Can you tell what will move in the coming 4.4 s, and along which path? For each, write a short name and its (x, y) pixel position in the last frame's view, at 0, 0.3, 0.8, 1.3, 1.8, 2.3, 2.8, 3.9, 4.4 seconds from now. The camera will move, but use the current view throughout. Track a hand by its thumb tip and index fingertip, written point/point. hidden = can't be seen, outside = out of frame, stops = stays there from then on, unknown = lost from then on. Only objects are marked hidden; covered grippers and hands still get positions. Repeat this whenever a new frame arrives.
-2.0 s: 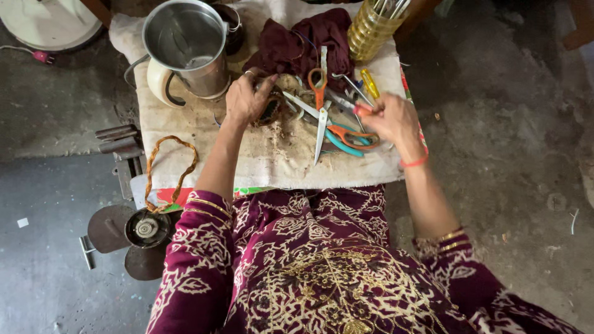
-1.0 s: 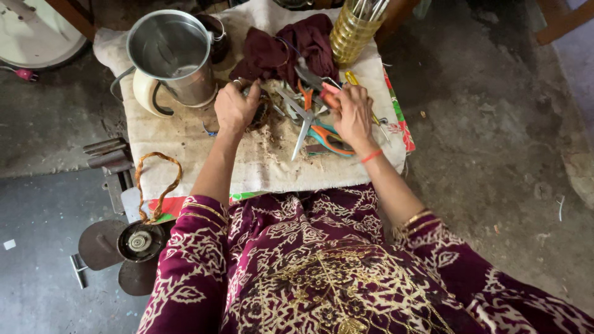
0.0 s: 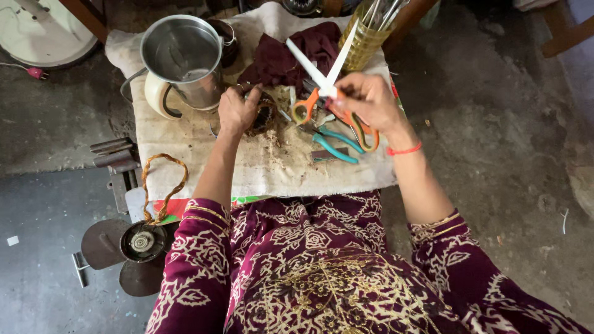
orange-handled scissors: (328, 90) (359, 78) (327, 79) stops
teal-handled cutting pliers: (325, 137) (325, 137) (325, 137) (325, 133) (323, 133) (334, 142) (334, 142) (317, 136) (312, 149)
left hand: (259, 86)/(250, 89) (260, 86)/(247, 90) (275, 95)/(263, 91) (269, 96)/(261, 91) (269, 85)/(269, 93) (266, 95)/(267, 93) (264, 96)/(267, 94) (276, 89)/(245, 97) (281, 89)/(261, 88)
right hand: (336, 103)/(334, 94) (364, 87)/(364, 73) (324, 125)/(324, 113) (328, 151)/(333, 137) (317, 143)/(321, 130) (283, 135)/(288, 129) (288, 135)/(291, 113) (315, 149)/(327, 140) (316, 169)/(315, 164)

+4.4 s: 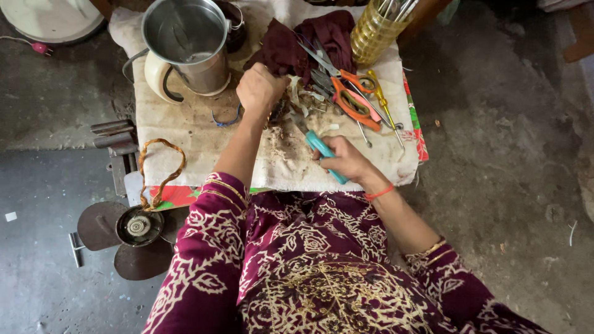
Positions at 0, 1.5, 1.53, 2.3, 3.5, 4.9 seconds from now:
teal-handled cutting pliers: (316, 143) (312, 132) (312, 133) (312, 129) (312, 134) (316, 119)
left hand: (287, 80)/(267, 78) (289, 82)/(266, 78) (289, 81)/(266, 77) (289, 87)/(270, 77) (271, 90)/(270, 85) (287, 87)/(270, 82)
right hand: (319, 164)/(318, 159) (317, 141)/(312, 145) (316, 141)/(312, 146) (316, 147)/(314, 145) (317, 155)/(324, 145) (333, 137)/(334, 125)

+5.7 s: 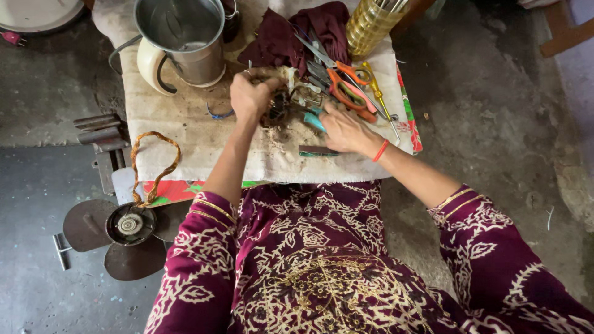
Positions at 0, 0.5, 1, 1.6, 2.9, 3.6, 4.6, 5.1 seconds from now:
round motor stator with copper windings: (275, 106) (260, 111) (270, 109) (278, 107) (284, 103) (285, 105) (282, 108) (274, 102)
teal-handled cutting pliers: (313, 116) (314, 128) (311, 123) (316, 120) (316, 126) (317, 122) (312, 129) (339, 123)
left hand: (277, 81)/(268, 75) (256, 86)/(255, 86) (271, 84)/(269, 80) (286, 82)/(267, 77) (291, 80)/(270, 79) (298, 81)/(274, 72) (298, 88)/(279, 80) (278, 75)/(260, 73)
right hand: (333, 135)/(329, 122) (322, 142)/(312, 140) (327, 140)/(327, 133) (333, 141)/(331, 129) (328, 143)/(332, 138) (328, 137)/(321, 139) (324, 140)/(326, 140) (340, 144)/(328, 135)

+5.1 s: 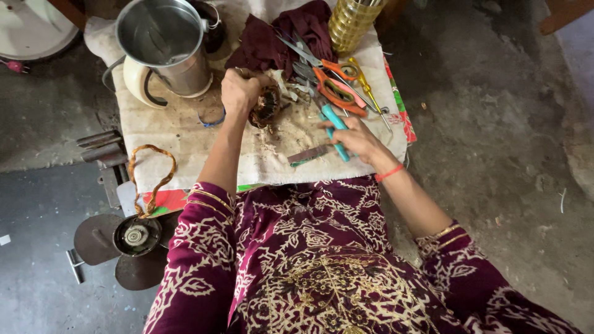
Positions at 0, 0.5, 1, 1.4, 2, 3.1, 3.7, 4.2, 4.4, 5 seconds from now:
round motor stator with copper windings: (265, 105) (262, 108) (260, 113) (258, 112) (254, 113) (265, 111) (261, 109) (268, 105) stops
teal-handled cutting pliers: (330, 120) (302, 131) (289, 140) (289, 137) (289, 140) (290, 136) (291, 133) (303, 119) stops
brown and green sandpaper strip: (309, 155) (292, 178) (290, 199) stops
left hand: (266, 77)/(248, 77) (272, 87)/(259, 81) (266, 89)/(256, 84) (266, 90)/(260, 83) (264, 96)/(262, 89) (265, 80)/(248, 79) (261, 75)/(236, 80) (271, 77)/(248, 77) (271, 75)/(248, 76) (268, 75)/(243, 78)
right hand: (333, 140)/(321, 132) (314, 143)/(297, 142) (298, 146)/(284, 147) (302, 142)/(281, 146) (304, 146)/(296, 151) (291, 149)/(292, 151) (297, 150)/(295, 150) (319, 139)/(322, 125) (317, 135)/(319, 123) (312, 129)/(315, 121)

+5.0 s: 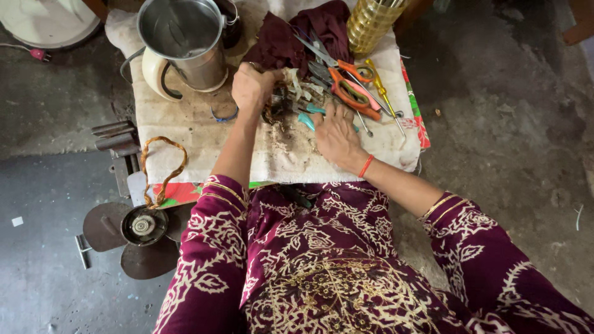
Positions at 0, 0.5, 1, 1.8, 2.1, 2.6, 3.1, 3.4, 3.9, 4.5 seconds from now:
round motor stator with copper windings: (275, 103) (269, 109) (279, 104) (267, 98) (268, 100) (276, 102) (274, 102) (263, 105) (271, 102) (261, 104)
teal-handled cutting pliers: (309, 116) (312, 122) (309, 117) (294, 113) (292, 112) (293, 113) (292, 114) (298, 117) (293, 124) (304, 128)
left hand: (278, 73)/(254, 75) (279, 84)/(271, 79) (283, 72)/(263, 74) (275, 74)/(253, 69) (276, 76)/(251, 69) (282, 76)/(263, 71) (278, 72)/(258, 68) (276, 79)/(259, 73) (279, 79)/(263, 73) (272, 78)/(252, 76)
right hand: (320, 129)/(324, 121) (328, 137)/(329, 133) (323, 128)/(319, 116) (306, 126)/(311, 113) (304, 125)/(305, 109) (307, 127)/(310, 110) (305, 130)/(313, 123) (309, 130)/(314, 128) (314, 141)/(316, 137) (310, 147)/(299, 141)

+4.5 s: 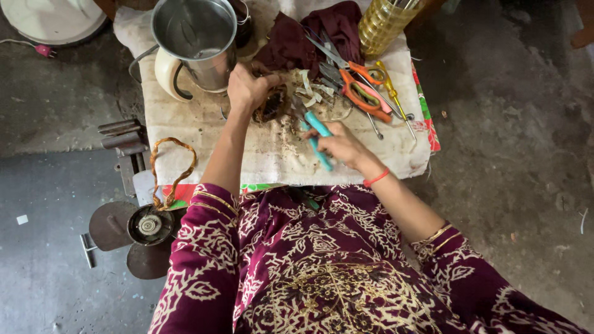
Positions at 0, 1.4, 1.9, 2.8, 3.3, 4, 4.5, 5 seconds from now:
left hand: (282, 76)/(262, 74) (294, 79)/(280, 75) (280, 74)/(275, 75) (276, 77)/(273, 73) (278, 79)/(273, 75) (279, 79)/(276, 76) (288, 86)/(278, 81) (287, 84)/(266, 85)
right hand: (317, 146)/(307, 140) (315, 148)/(312, 147) (317, 150)/(323, 147) (333, 155)/(316, 147) (325, 149)/(305, 146) (317, 151)/(304, 145) (320, 154)/(314, 146) (321, 157)/(321, 157)

